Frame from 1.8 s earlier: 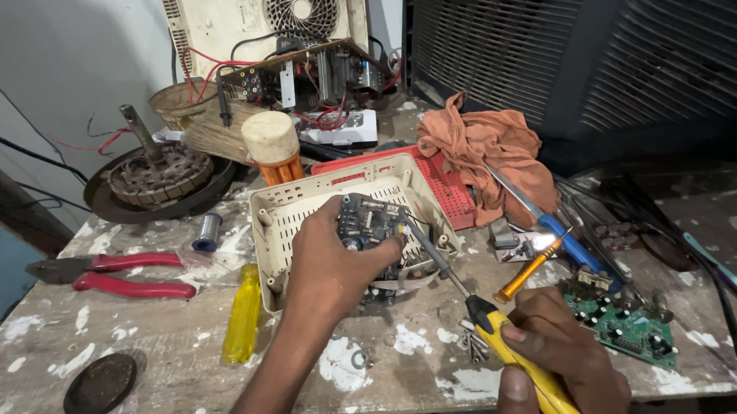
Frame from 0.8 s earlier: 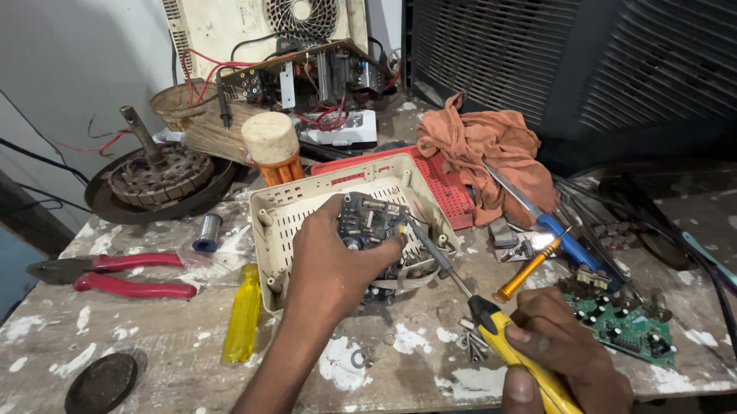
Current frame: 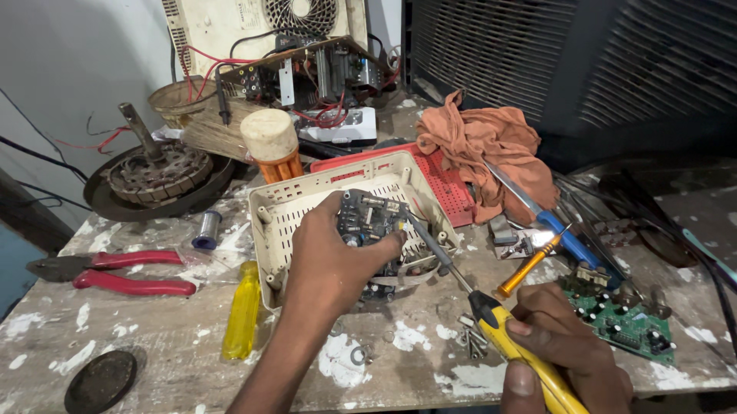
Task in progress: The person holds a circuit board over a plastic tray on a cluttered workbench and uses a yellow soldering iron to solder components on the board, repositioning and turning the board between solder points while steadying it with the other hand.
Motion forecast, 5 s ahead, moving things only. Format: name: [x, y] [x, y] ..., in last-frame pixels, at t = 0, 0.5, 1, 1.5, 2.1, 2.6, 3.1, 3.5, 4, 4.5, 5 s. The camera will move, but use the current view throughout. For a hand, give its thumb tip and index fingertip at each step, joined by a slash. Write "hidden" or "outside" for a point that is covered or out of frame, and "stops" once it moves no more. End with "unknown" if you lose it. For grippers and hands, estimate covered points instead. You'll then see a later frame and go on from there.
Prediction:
yellow soldering iron: [500, 324] [565, 344] [603, 338] [590, 353] [593, 350] [602, 348] [604, 347] [619, 341] [563, 256] [510, 235] [514, 237]
dark circuit board: [372, 231] [469, 310] [478, 367] [469, 374] [474, 367] [493, 369] [493, 367] [449, 334] [422, 323] [430, 338] [467, 403]
left hand: [397, 238]/[378, 213] [448, 257]/[417, 230] [450, 263]/[409, 221] [449, 266]/[410, 231] [451, 263]/[411, 228] [463, 264]/[430, 223] [456, 263]/[421, 227] [426, 247]/[383, 217] [423, 248]/[377, 212] [428, 272]/[379, 208] [440, 259]/[415, 213]
right hand: [516, 346]/[511, 318] [591, 376]/[595, 339] [644, 364]/[629, 330] [626, 376]/[620, 346] [631, 373]/[615, 342] [645, 373]/[640, 341] [650, 375]/[640, 342] [651, 374]/[654, 333] [519, 270]/[542, 257] [471, 251]/[493, 228] [474, 256]/[497, 234]

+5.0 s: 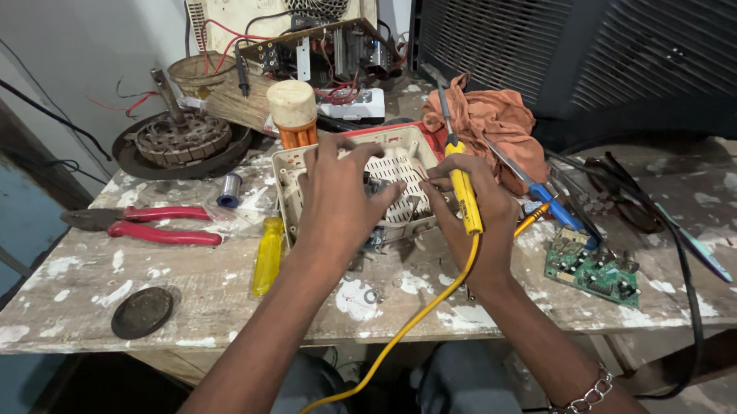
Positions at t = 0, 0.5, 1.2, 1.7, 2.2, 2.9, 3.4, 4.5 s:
yellow soldering iron: [458, 170] [462, 168] [481, 163] [479, 162] [484, 162] stops
left hand: [398, 193]/[379, 153] [414, 182]/[412, 151] [411, 181]/[414, 167] [409, 182]/[410, 168] [400, 191]/[417, 169] [417, 180]/[415, 166] [411, 181]/[406, 172] [412, 184]/[423, 164]
right hand: [425, 188]/[444, 167] [430, 184]/[448, 166] [443, 180]/[468, 154] [434, 182]/[463, 154] [442, 181]/[471, 153] [437, 180]/[468, 155] [437, 184]/[468, 158] [441, 184]/[474, 158]

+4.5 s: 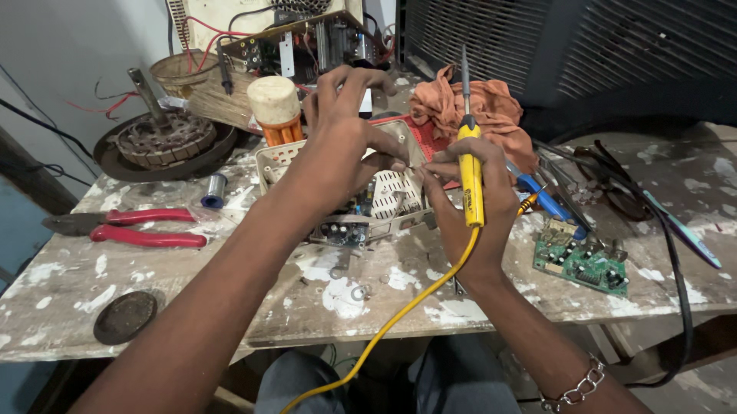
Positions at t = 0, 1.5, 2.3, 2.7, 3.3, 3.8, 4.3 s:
left hand: [395, 178]/[405, 157] [397, 168]/[402, 152] [398, 179]/[402, 158] [401, 183]/[403, 164] [410, 169]/[417, 162] [399, 145]/[393, 139] [403, 168]/[408, 157]

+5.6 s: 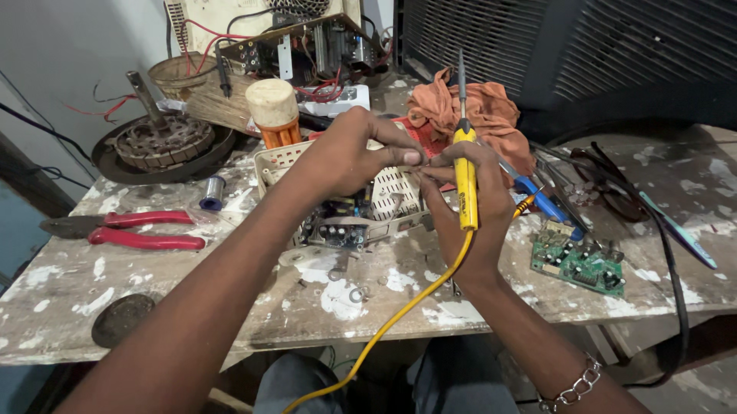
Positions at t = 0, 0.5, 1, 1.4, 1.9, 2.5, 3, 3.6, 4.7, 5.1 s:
dark circuit board: [343, 215] [343, 215] [343, 215] [343, 215] [343, 215] [343, 215] [343, 215] [347, 209] [348, 194] [350, 196]
thin red and black wire: [416, 169] [417, 169] [420, 172] [421, 171] [420, 172] [413, 172] [404, 171] [404, 174] stops
left hand: [415, 161]/[420, 151] [407, 168]/[416, 155] [413, 173]/[426, 157] [416, 170]/[424, 154] [413, 169]/[419, 154] [409, 164]/[412, 156] [391, 152]/[399, 135] [371, 206]/[355, 154] [377, 246]/[346, 126] [371, 244]/[341, 134]

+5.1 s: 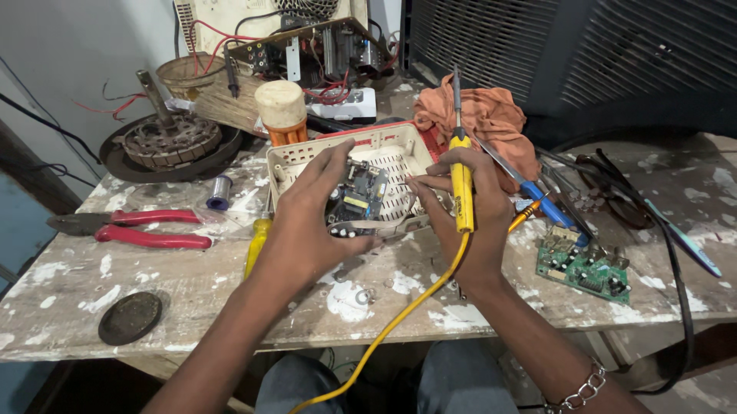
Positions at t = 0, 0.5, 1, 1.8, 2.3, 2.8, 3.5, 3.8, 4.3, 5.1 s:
yellow soldering iron: [461, 162] [474, 162] [479, 161] [484, 159] [479, 162] [479, 161] [480, 162] [481, 162] [474, 159] [470, 160]
dark circuit board: [358, 198] [387, 188] [386, 187] [386, 184] [384, 181] [385, 184] [386, 185] [386, 188] [383, 189] [372, 199]
thin red and black wire: [405, 179] [418, 176] [424, 172] [428, 170] [424, 173] [425, 174] [426, 172] [428, 173] [421, 170] [417, 171]
left hand: [376, 246]/[349, 137] [395, 240]/[399, 128] [387, 245]/[390, 117] [381, 241]/[399, 121] [408, 196]/[373, 110] [413, 170]/[379, 147] [410, 168]/[374, 153] [409, 170]/[365, 151] [397, 162]/[366, 151] [397, 216]/[371, 179]
right hand: [413, 187]/[444, 158] [427, 181]/[457, 154] [429, 178]/[462, 151] [433, 175]/[466, 152] [432, 176]/[461, 153] [433, 178]/[461, 154] [432, 178]/[463, 153] [433, 180]/[463, 155] [427, 181]/[457, 152] [426, 184]/[454, 154]

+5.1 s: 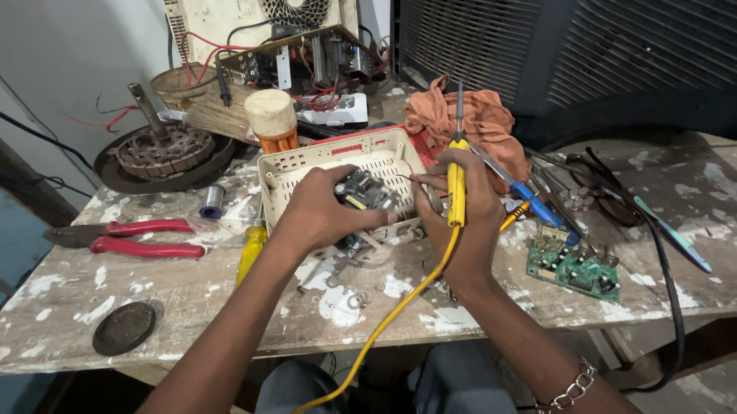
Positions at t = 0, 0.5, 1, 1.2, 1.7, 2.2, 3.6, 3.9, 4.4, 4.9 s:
yellow soldering iron: [457, 163] [457, 164] [455, 164] [446, 166] [446, 166] [436, 172] [433, 164] [423, 170] [429, 170] [430, 168]
dark circuit board: [360, 205] [352, 205] [347, 204] [346, 203] [345, 211] stops
blue spool of solder wire: [213, 202] [213, 202] [213, 202] [213, 202] [213, 202] [198, 212] [353, 177] [382, 189] [390, 186] [393, 176]
left hand: [388, 221]/[362, 184] [370, 223]/[351, 189] [367, 224]/[340, 177] [371, 226]/[335, 166] [352, 197]/[310, 144] [217, 220]/[208, 207] [361, 205]/[334, 177] [387, 222]/[365, 198] [389, 211]/[379, 187] [388, 191]/[383, 177]
right hand: [415, 188]/[440, 158] [415, 188]/[440, 158] [414, 189]/[439, 158] [411, 193]/[430, 164] [414, 194]/[429, 164] [409, 188]/[418, 176] [383, 208]/[414, 167] [387, 231]/[411, 178] [420, 222]/[419, 177] [397, 213]/[417, 176]

